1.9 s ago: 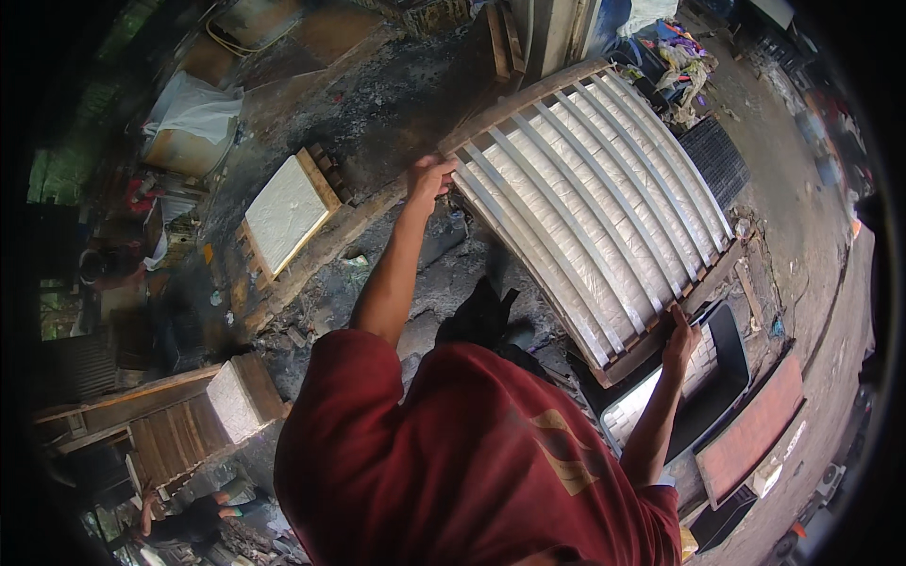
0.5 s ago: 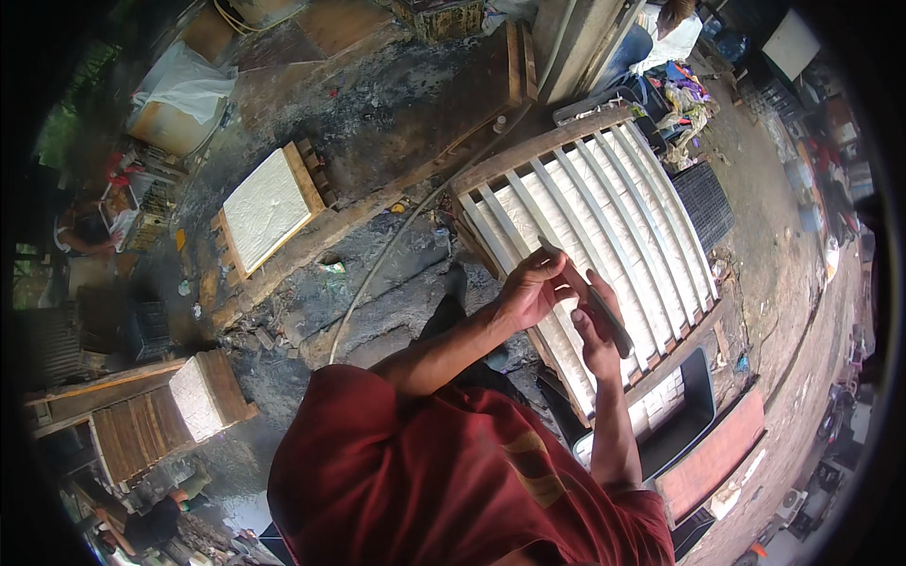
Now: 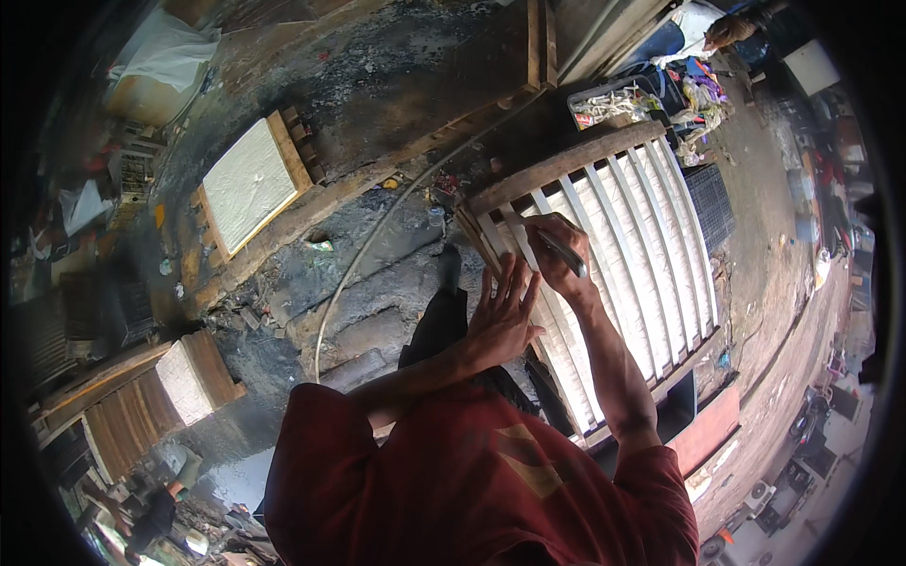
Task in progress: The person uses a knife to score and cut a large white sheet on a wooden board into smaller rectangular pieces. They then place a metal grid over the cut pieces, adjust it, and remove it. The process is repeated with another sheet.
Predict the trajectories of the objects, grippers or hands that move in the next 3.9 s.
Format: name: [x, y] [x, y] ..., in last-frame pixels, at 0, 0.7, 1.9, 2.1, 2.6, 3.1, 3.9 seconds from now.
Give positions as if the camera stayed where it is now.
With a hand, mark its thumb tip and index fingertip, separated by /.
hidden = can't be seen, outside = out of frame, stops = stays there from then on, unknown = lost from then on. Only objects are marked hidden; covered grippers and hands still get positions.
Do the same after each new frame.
knife with dark handle: [546, 239] [622, 308] [598, 202] [633, 296] [650, 237] [675, 352] [685, 316]
left hand: [541, 333]/[537, 272] [555, 299]/[555, 243] [577, 284]/[582, 235] [571, 280]/[584, 236] [574, 284]/[584, 238] [572, 281]/[581, 235] [569, 277]/[578, 233]
right hand: [534, 236]/[532, 227] [609, 306]/[610, 300] [587, 199]/[585, 190] [620, 289]/[621, 282] [642, 234]/[639, 225] [662, 337]/[663, 336] [673, 302]/[673, 302]

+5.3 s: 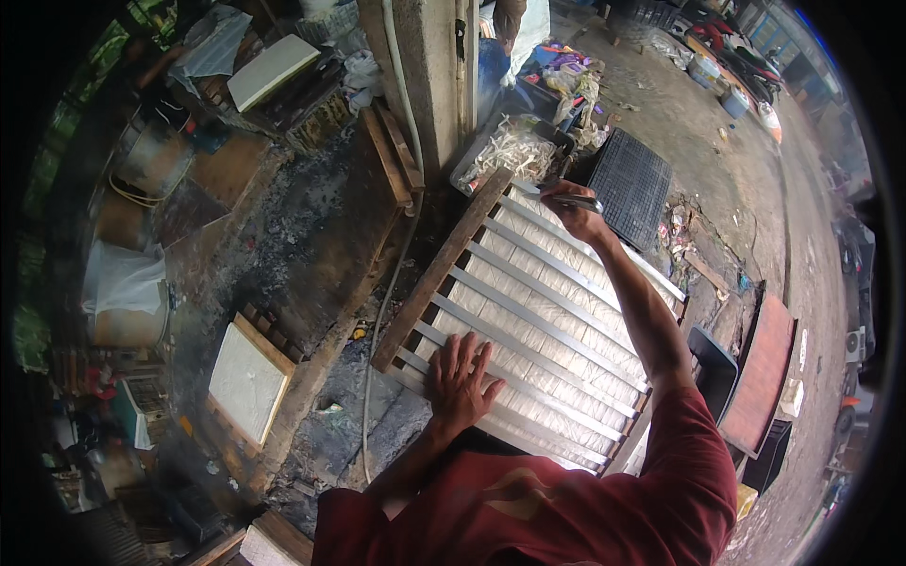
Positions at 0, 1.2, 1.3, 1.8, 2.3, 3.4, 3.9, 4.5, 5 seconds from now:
metal slat grid with wooden frame: [531, 318] [560, 326] [556, 323] [450, 243] hidden hidden hidden hidden hidden
knife with dark handle: [563, 198] [670, 362] [675, 368] [530, 224] [524, 292] [428, 387] [444, 455] [453, 377] [477, 444]
left hand: [502, 382]/[487, 343] [413, 288]/[393, 271] [411, 270]/[395, 260] [389, 241]/[400, 233] [421, 271]/[413, 254] [423, 403]/[417, 368] [425, 401]/[417, 365] [439, 387]/[435, 348] [445, 407]/[456, 371]
right hand: [548, 206]/[547, 201] [664, 364]/[658, 377] [667, 366]/[655, 375] [533, 203]/[502, 216] [529, 269]/[529, 269] [431, 422]/[434, 393] [454, 482]/[453, 454] [459, 413]/[458, 380] [482, 486]/[486, 460]

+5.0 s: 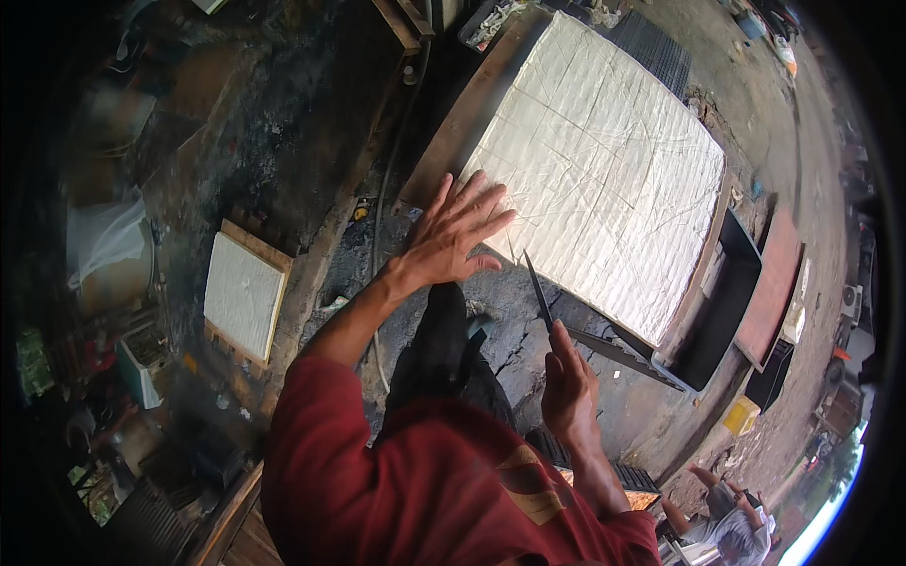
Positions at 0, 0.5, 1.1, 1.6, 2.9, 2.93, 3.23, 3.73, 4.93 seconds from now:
knife with dark handle: [542, 301] [522, 170] [561, 332] [547, 164] [617, 320] [619, 302] [571, 147] [573, 166] [617, 180]
left hand: [497, 255]/[511, 207] [499, 193]/[494, 141] [521, 263]/[552, 230] [525, 172]/[513, 119] [562, 285]/[589, 242] [568, 293]/[592, 245] [551, 168]/[538, 113] [533, 133]/[522, 96] [566, 169]/[555, 120]
right hand: [551, 357]/[556, 321] [530, 212]/[530, 171] [568, 369]/[572, 331] [557, 212]/[559, 172] [617, 370]/[629, 333] [620, 352]/[634, 315] [581, 188]/[590, 151] [581, 208]/[585, 166] [627, 231]/[633, 195]

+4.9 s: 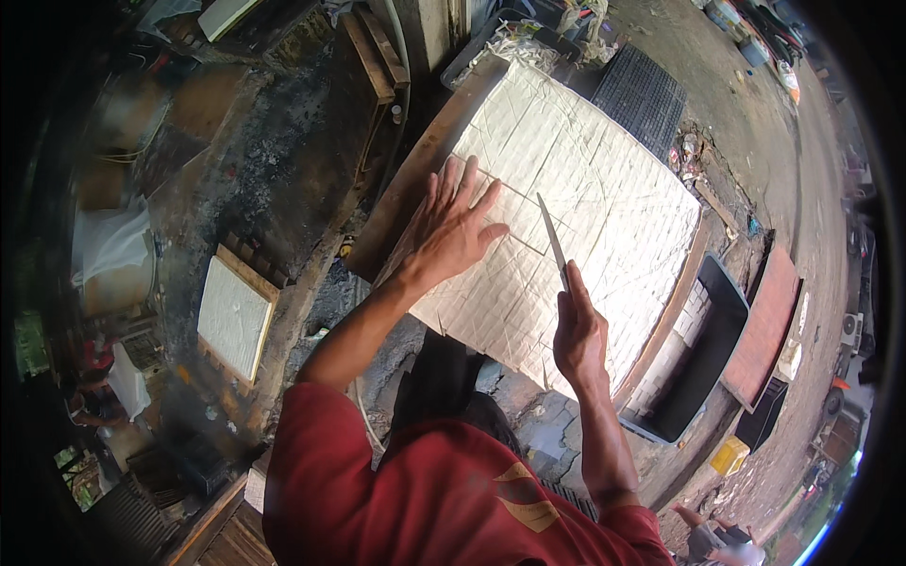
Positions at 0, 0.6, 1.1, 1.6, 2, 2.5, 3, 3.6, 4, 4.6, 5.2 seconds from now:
knife with dark handle: [556, 250] [526, 199] [560, 303] [581, 419] [613, 285] [515, 110] [562, 221] [596, 343] [605, 419] [577, 166] [563, 150]
left hand: [506, 238]/[497, 187] [486, 165]/[481, 130] [513, 286]/[514, 248] [553, 380]/[579, 355] [557, 309]/[560, 257] [503, 134]/[498, 101] [512, 183]/[510, 151] [557, 329]/[562, 293] [580, 399]/[605, 369] [537, 248]/[518, 188] [529, 236]/[512, 180]
right hand: [563, 304]/[572, 266] [534, 246]/[538, 200] [562, 344]/[569, 309] [584, 455]/[589, 429] [611, 343]/[624, 306] [529, 150]/[530, 118] [571, 269]/[577, 227] [600, 384]/[605, 356] [608, 458]/[612, 434] [587, 203]/[591, 173] [573, 185]/[572, 155]

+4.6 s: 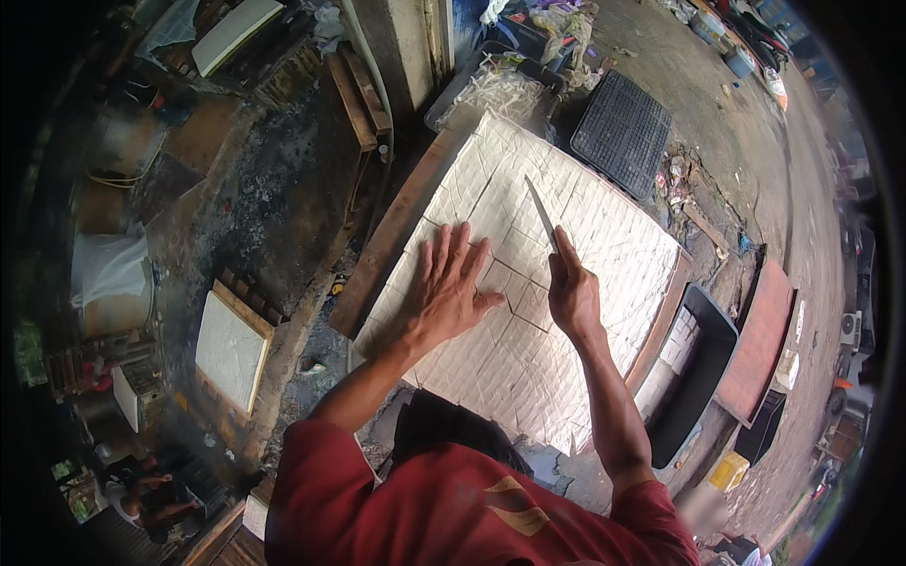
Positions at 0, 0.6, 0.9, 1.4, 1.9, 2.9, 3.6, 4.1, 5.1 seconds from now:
knife with dark handle: [546, 224] [534, 205] [554, 265] [585, 364] [600, 433] [547, 183] [597, 326] [616, 400] [595, 247]
left hand: [507, 305]/[489, 247] [499, 295]/[484, 238] [498, 290]/[483, 231] [492, 272]/[480, 219] unknown
right hand: [556, 260]/[561, 229] [543, 241]/[543, 211] [562, 307]/[566, 272] [586, 394]/[592, 365] [608, 465]/[611, 440] [557, 219]/[559, 191] [603, 362]/[608, 334] [623, 433]/[625, 410] [603, 275]/[605, 248]

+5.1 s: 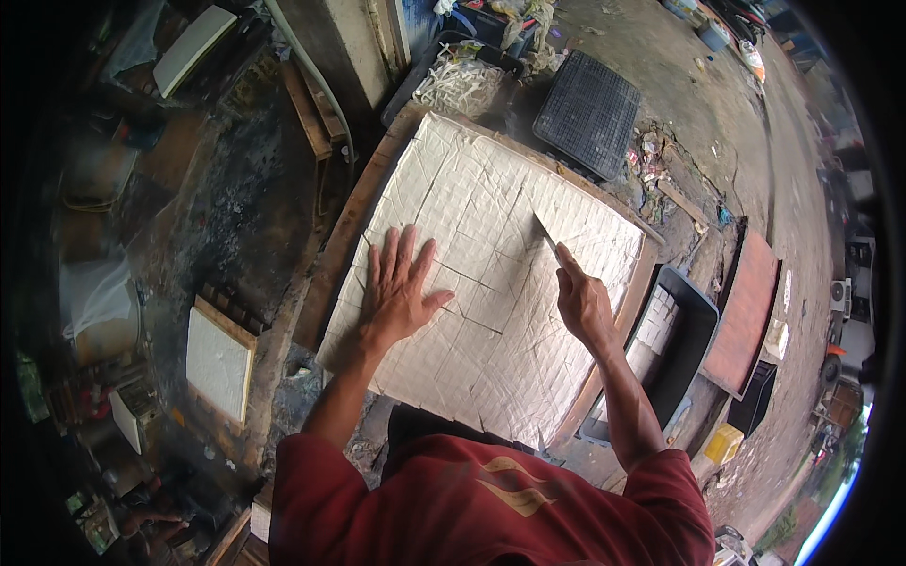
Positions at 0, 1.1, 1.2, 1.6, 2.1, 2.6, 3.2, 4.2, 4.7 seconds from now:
knife with dark handle: [549, 241] [583, 255] [563, 213] [565, 222] [602, 310] [616, 271] [598, 246] [610, 211] [652, 309]
right hand: [560, 269]/[560, 240] [596, 290]/[598, 263] [574, 245]/[575, 218] [578, 254]/[576, 226] [611, 340]/[610, 315] [626, 308]/[629, 281] [609, 273]/[607, 250] [617, 240]/[616, 217] [666, 327]/[663, 304]

